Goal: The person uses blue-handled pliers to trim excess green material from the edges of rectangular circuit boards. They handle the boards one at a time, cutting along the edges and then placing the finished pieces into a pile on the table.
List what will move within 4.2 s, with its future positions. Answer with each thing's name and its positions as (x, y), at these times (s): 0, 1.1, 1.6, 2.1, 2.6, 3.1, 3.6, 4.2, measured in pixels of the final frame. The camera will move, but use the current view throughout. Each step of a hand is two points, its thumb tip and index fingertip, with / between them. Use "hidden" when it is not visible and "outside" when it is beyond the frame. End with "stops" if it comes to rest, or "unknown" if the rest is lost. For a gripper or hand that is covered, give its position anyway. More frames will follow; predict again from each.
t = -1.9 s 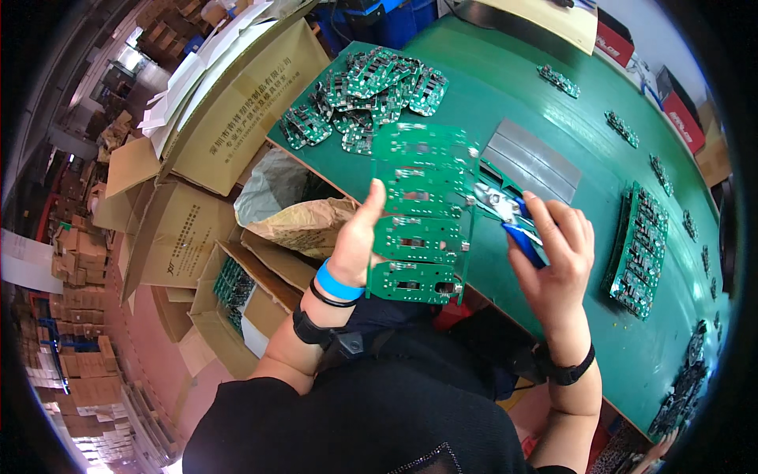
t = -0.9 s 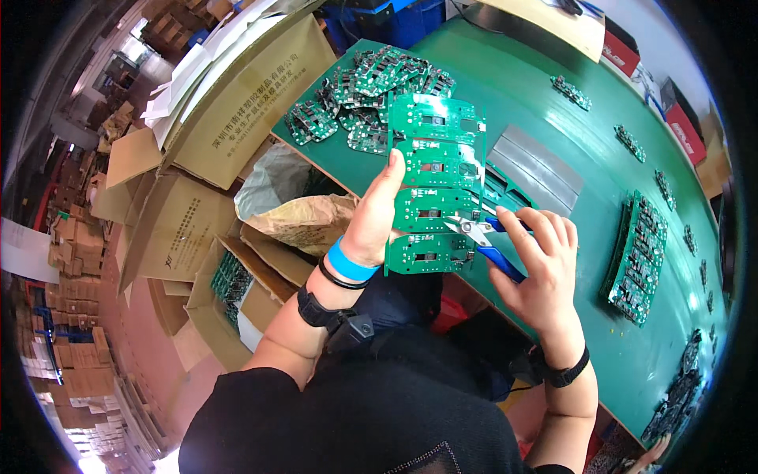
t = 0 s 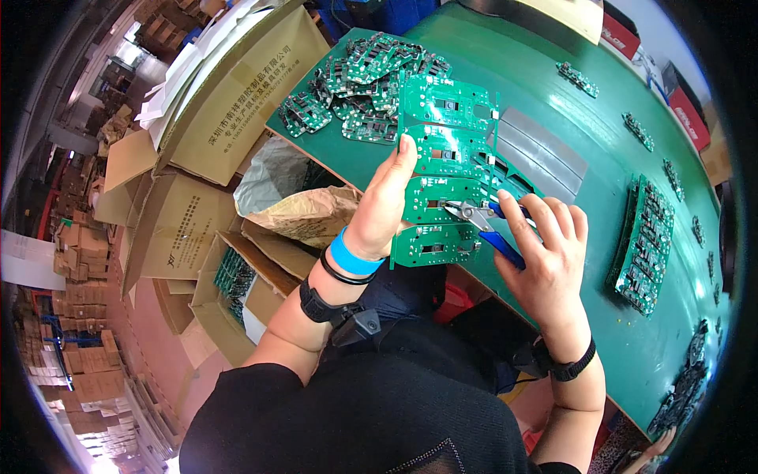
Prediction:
blue-handled cutting pliers: (483, 219) (480, 219) (509, 191) (515, 197) (472, 222) (471, 218) (469, 215) (466, 213)
green four-board circuit panel: (445, 174) (445, 175) (419, 186) (416, 147) (435, 139) (431, 134) (429, 131) (425, 130)
left hand: (402, 133)/(450, 135) (405, 130)/(452, 137) (374, 144)/(443, 148) (358, 111)/(430, 114) (390, 98)/(449, 107) (387, 93)/(444, 102) (386, 90)/(441, 99) (381, 88)/(434, 97)
right hand: (510, 250)/(504, 195) (506, 247)/(501, 198) (521, 226)/(529, 178) (528, 233)/(532, 177) (499, 253)/(494, 195) (496, 251)/(490, 191) (494, 248)/(487, 189) (495, 242)/(486, 188)

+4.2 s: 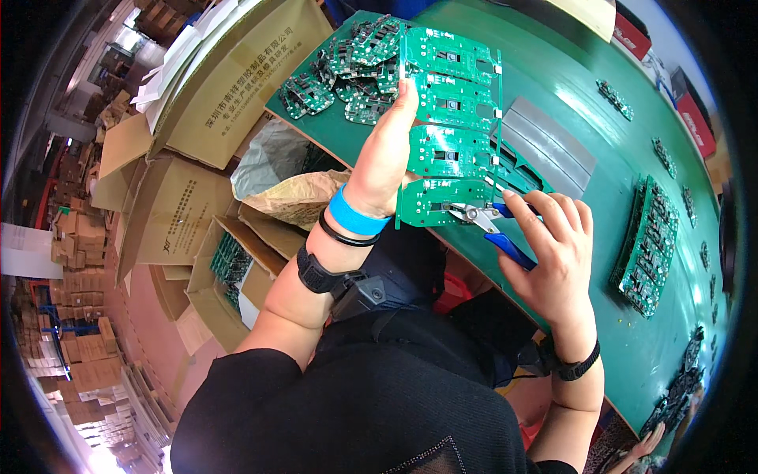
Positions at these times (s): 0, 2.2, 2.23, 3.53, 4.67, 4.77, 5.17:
blue-handled cutting pliers: (488, 219) (481, 213) (481, 213) (509, 189) (444, 220) stops
green four-board circuit panel: (450, 128) (440, 123) (440, 124) (389, 121) (400, 138) stops
left hand: (403, 79)/(461, 91) (390, 76)/(451, 85) (390, 76)/(450, 84) (332, 93)/(395, 90) (347, 111)/(407, 105) stops
right hand: (515, 251)/(512, 196) (507, 247)/(501, 189) (506, 246)/(501, 188) (519, 219)/(527, 173) (458, 250)/(466, 199) unknown

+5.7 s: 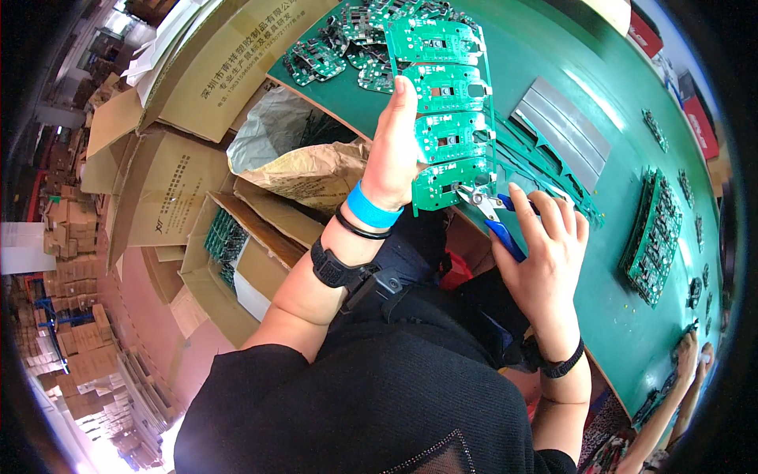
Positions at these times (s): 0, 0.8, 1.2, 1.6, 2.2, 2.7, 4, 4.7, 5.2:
blue-handled cutting pliers: (490, 207) (488, 206) (504, 196) (540, 187) (553, 241) stops
green four-board circuit panel: (448, 113) (434, 107) (428, 104) (451, 162) (478, 172) (517, 178) (581, 107) (568, 105) (569, 107)
right hand: (504, 239)/(515, 187) (499, 238)/(510, 190) (506, 224)/(523, 187) (536, 212)/(559, 182) (551, 269)/(582, 233) (572, 215)/(576, 213) (575, 182)/(572, 179) (579, 186)/(584, 173) (617, 175)/(611, 174)

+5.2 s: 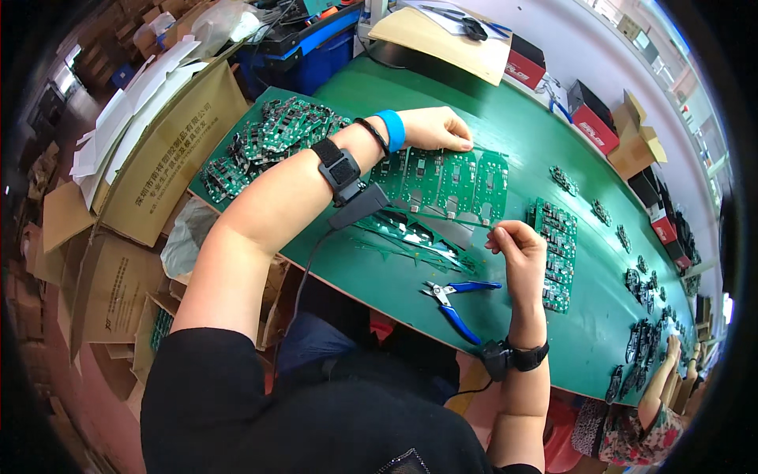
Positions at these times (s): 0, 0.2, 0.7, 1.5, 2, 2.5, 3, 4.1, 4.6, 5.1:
green four-board circuit panel: (444, 184) (444, 185) (443, 168) (442, 174) (448, 172) hidden hidden hidden hidden hidden
small green circuit board: hidden hidden hidden hidden hidden (390, 129) (502, 79) (479, 118) (490, 121) (503, 126)
small green circuit board: hidden hidden hidden hidden hidden (424, 115) (554, 71) (555, 158) stops
small green circuit board: hidden hidden hidden hidden hidden (474, 151) (474, 246) (480, 251) (499, 150) (447, 96)
small green circuit board: hidden hidden hidden hidden hidden (493, 187) (496, 296) (491, 306) (496, 293) (481, 261)
thin green edge strip: (456, 218) (448, 224) (426, 243) hidden hidden hidden hidden hidden hidden hidden
left hand: (473, 152)/(466, 156) (473, 152)/(466, 154) (472, 136)/(467, 139) (441, 170)/(439, 162) (455, 147)/(448, 136) (425, 99)/(410, 96) (531, 42)/(524, 44) (486, 81)/(474, 92) (497, 145)/(503, 132) (454, 84)/(435, 79)
right hand: (495, 230)/(490, 229) (495, 240)/(489, 238) (496, 236)/(499, 209) (469, 178)/(476, 176) (474, 165)/(479, 159) (483, 143)/(486, 134) (490, 250)/(492, 230) (495, 254)/(498, 237) (513, 238)/(520, 220) (510, 244)/(511, 228)

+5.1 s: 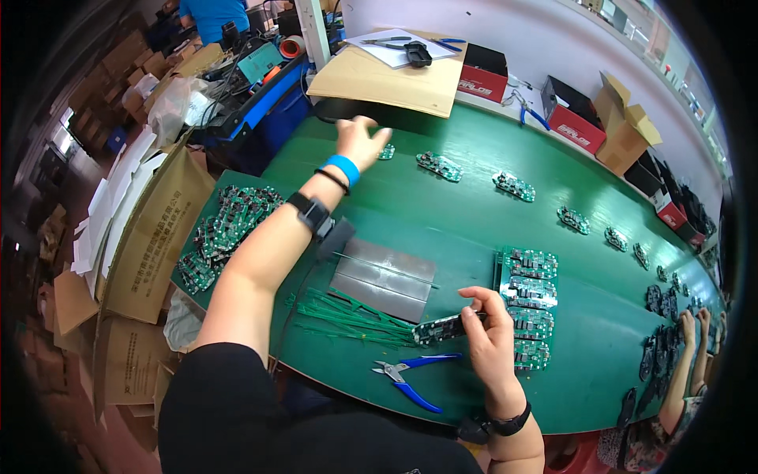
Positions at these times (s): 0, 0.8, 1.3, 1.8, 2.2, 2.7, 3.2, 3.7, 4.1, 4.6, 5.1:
small green circuit board: (442, 329) (319, 142) (310, 156) (289, 188) stops
coiled black cable: hidden hidden hidden hidden (298, 431) (291, 378) (295, 404) (289, 414) (293, 425) (302, 423) (312, 422)
left hand: (393, 137)/(375, 135) (317, 136)/(312, 135) (359, 110)/(360, 116) unknown
right hand: (464, 314)/(463, 296) (434, 332)/(433, 311) (444, 336)/(439, 333) (294, 423)/(255, 388) (303, 438)/(297, 432) (333, 434)/(330, 432) (324, 451)/(326, 435) (320, 450)/(315, 432) (313, 446)/(306, 429) (313, 437)/(317, 425) (388, 410)/(395, 398)

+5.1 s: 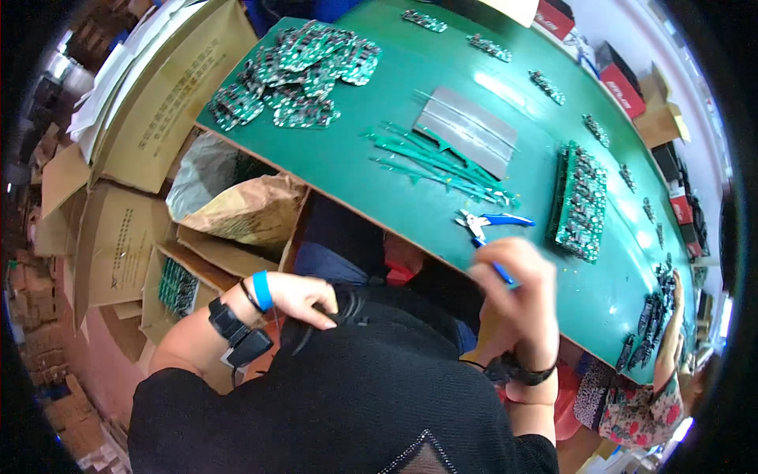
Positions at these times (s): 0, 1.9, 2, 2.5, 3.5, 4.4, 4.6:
blue-handled cutting pliers: (480, 225) (480, 225) (480, 225) (480, 225) (499, 213) (472, 131) (475, 130)
green four-board circuit panel: (580, 203) (570, 179) (551, 172) (275, 45) (418, 144) (411, 161) (414, 161)
left hand: (330, 331)/(324, 323) (481, 152)/(495, 154) (489, 148)/(504, 149) (258, 6)/(278, 0) (399, 110)/(426, 110) (394, 127)/(418, 114) (397, 130)/(421, 115)
right hand: (475, 276)/(483, 262) (582, 227)/(587, 176) (580, 234)/(568, 170) (525, 147)/(521, 146) (506, 250)/(522, 215) (485, 181)/(494, 122) (486, 182)/(496, 123)

